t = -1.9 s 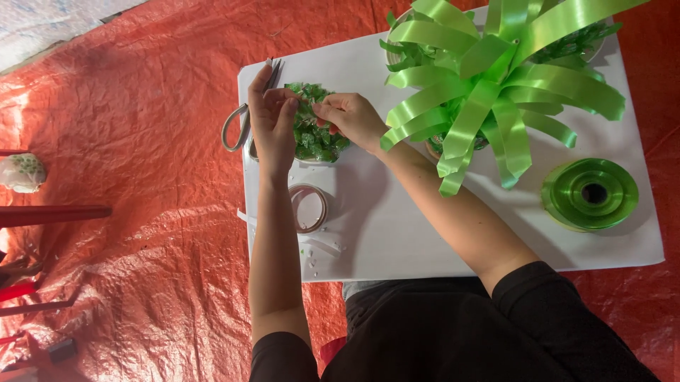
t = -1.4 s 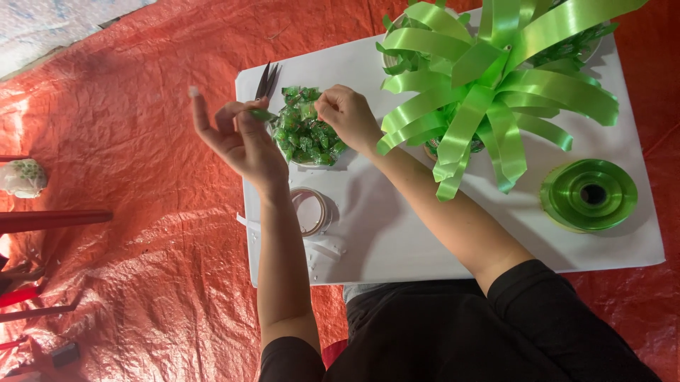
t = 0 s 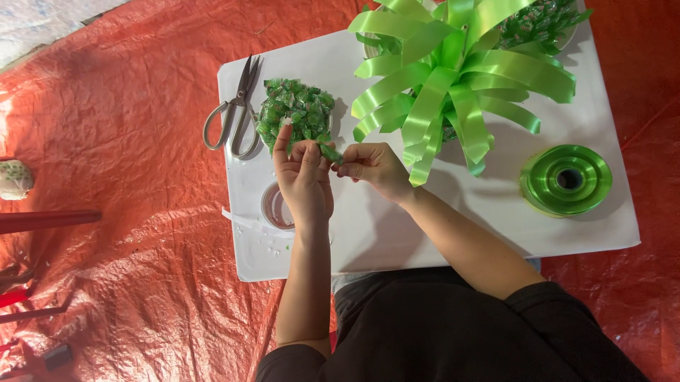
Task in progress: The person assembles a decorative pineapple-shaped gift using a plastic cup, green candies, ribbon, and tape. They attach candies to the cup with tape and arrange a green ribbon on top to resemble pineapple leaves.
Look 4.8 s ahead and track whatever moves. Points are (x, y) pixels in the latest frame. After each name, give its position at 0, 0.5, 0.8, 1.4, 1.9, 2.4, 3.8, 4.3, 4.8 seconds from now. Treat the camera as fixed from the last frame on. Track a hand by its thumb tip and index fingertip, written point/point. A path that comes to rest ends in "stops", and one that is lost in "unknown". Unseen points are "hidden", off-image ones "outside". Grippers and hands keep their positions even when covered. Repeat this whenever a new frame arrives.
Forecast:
green wrapped candy: (330, 153) (330, 171) (273, 169) (331, 168) (347, 172) (354, 162) (355, 165) (363, 167) (359, 171)
left hand: (312, 147)/(287, 127) (322, 159)/(310, 131) (264, 159)/(247, 132) (314, 164)/(272, 138) (335, 172)/(298, 143) (349, 173)/(346, 166) (347, 171)/(351, 166) (350, 172)/(356, 166) (358, 170)/(352, 160)
right hand: (338, 169)/(337, 169) (343, 183)/(349, 188) (358, 192)/(355, 198) (349, 185)/(359, 188) (349, 178)/(346, 164) (352, 171)/(353, 155) (357, 167)/(355, 158) (363, 161)/(363, 159) (359, 167)/(358, 165)

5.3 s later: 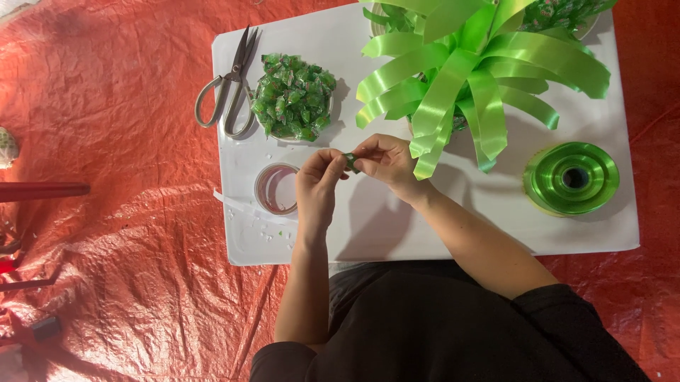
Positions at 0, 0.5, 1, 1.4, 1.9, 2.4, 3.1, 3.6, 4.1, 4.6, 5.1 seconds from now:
green wrapped candy: (350, 161) (359, 147) (353, 152) (347, 161) (355, 166) (356, 151) (351, 151) (349, 157) (349, 154) (347, 156) (363, 147)
left hand: (343, 157)/(347, 160) (349, 152)/(353, 149) (345, 155)/(348, 155) (337, 156)/(336, 149) (352, 165)/(352, 161) (349, 156)/(350, 151) (346, 156)/(347, 152) (342, 158)/(344, 152) (341, 157)/(343, 150) (339, 158)/(341, 153) (273, 173)/(290, 184)
right hand: (350, 164)/(354, 155) (358, 151)/(363, 147) (352, 156)/(354, 153) (349, 165)/(349, 162) (356, 166)/(353, 162) (356, 156)/(359, 152) (353, 158)/(354, 153) (350, 161)/(354, 156) (351, 160)/(355, 154) (349, 161)/(352, 156) (367, 146)/(364, 137)

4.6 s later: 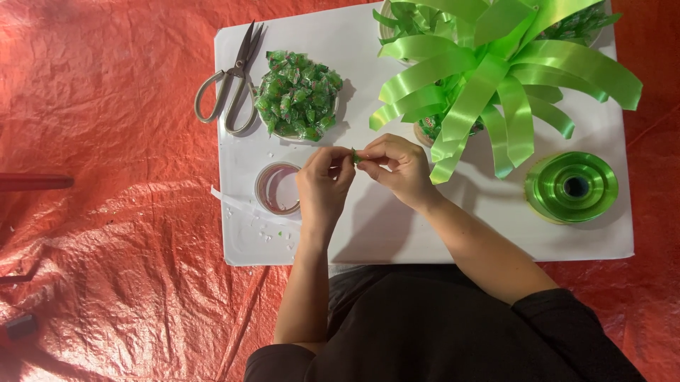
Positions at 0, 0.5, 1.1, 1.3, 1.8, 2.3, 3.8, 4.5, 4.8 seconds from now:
green wrapped candy: (354, 157) (370, 149) (367, 156) (365, 160) (364, 170) (365, 172) (353, 159) (364, 150) (360, 170)
left hand: (346, 158)/(348, 154) (279, 172)/(296, 183) (357, 158)/(359, 151) (359, 157)/(360, 155) (358, 157)/(360, 163) (361, 166)/(360, 171) (338, 155)/(340, 164) (341, 159)/(347, 162) (367, 173)/(365, 160)
right hand: (356, 163)/(359, 157) (375, 148)/(371, 139) (370, 155)/(366, 144) (368, 158)/(365, 150) (364, 165)/(363, 162) (367, 166)/(364, 163) (378, 138)/(363, 160) (369, 154)/(372, 166) (364, 165)/(363, 182)

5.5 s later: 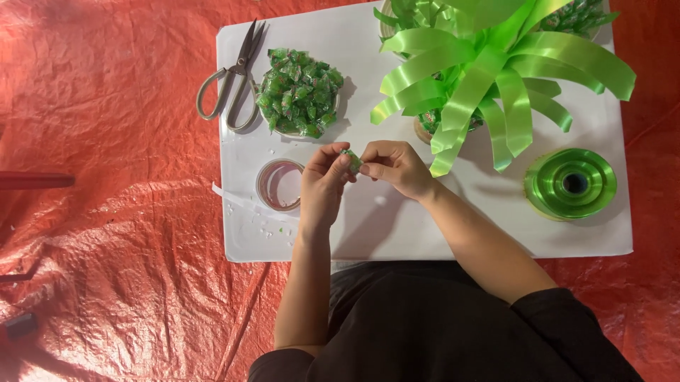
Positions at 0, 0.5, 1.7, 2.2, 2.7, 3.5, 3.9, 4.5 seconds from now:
green wrapped candy: (352, 161) (351, 159) (373, 156) (369, 173) hidden hidden hidden hidden
white tape roll with red core: (282, 185) (282, 185) (282, 185) (302, 170) (334, 152) (341, 142) (347, 135) (340, 139)
metal scissors: (234, 76) (234, 76) (234, 76) (234, 76) (235, 75) (177, 102) (334, 224) (336, 218)
left hand: (348, 157)/(348, 146) (345, 155)/(345, 149) (286, 220)/(288, 205) (312, 189)/(316, 183) (234, 108)/(215, 83) (210, 123)/(172, 97) (340, 252)/(358, 217) (347, 242)/(363, 225)
right hand: (358, 167)/(359, 173) (370, 154)/(364, 171) (367, 162)/(370, 156) (349, 178)/(331, 156) (360, 162)/(350, 155) (370, 149)/(360, 144) (375, 143)/(365, 137) (367, 152)/(360, 150)

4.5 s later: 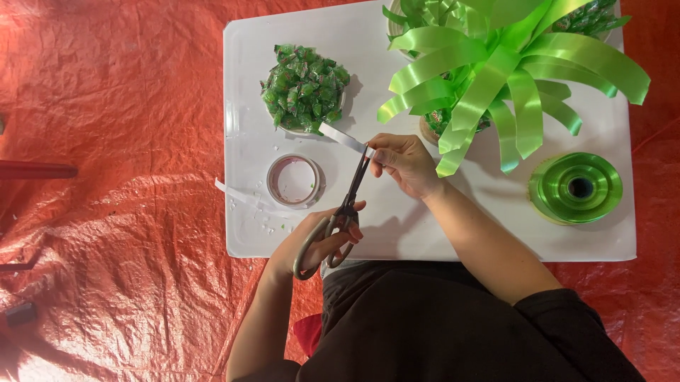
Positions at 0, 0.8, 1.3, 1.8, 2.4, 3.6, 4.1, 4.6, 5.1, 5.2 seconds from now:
white tape roll with red core: (345, 139) (339, 148) (340, 148) (340, 149) (346, 138) (339, 176) (348, 187) (355, 185) stops
metal scissors: (340, 218) (344, 210) (345, 211) (350, 212) (346, 212) (241, 93) stops
left hand: (350, 242)/(367, 226) (348, 236)/(366, 214) (355, 235)/(370, 207) (358, 234)/(376, 217) (342, 241)/(367, 195) (252, 113)/(230, 95) (330, 151)/(332, 110) (331, 119)/(316, 118) (378, 167)/(385, 153) (390, 173)/(393, 159)
right hand: (373, 152)/(366, 150) (365, 168)/(358, 162) (367, 168)/(360, 161) (369, 167)/(361, 163) (386, 148)/(363, 147) (353, 195)/(347, 181) (359, 211)/(355, 197) (361, 205)/(350, 190) (396, 174)/(357, 141) (389, 178)/(352, 139)

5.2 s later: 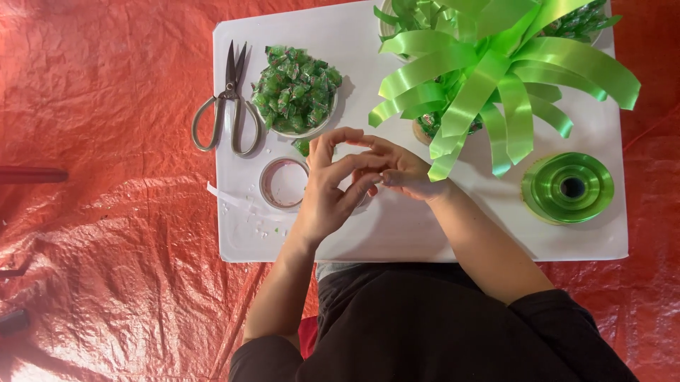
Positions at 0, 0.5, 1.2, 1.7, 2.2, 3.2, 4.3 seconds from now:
green wrapped candy: (373, 174) (372, 158) (350, 152) (355, 139) (357, 136) (358, 136) (352, 141)
left hand: (380, 174)/(384, 160) (336, 158)/(333, 139) (340, 153)/(303, 118) (335, 166)/(329, 139) (349, 174)/(356, 150) (350, 178)/(357, 150) (344, 153)/(328, 132)
right hand: (380, 179)/(343, 140) (406, 123)/(370, 107) (380, 132)/(356, 142) (365, 144)/(370, 150) (365, 146)/(369, 149) (365, 146)/(369, 146) (360, 148)/(365, 155)

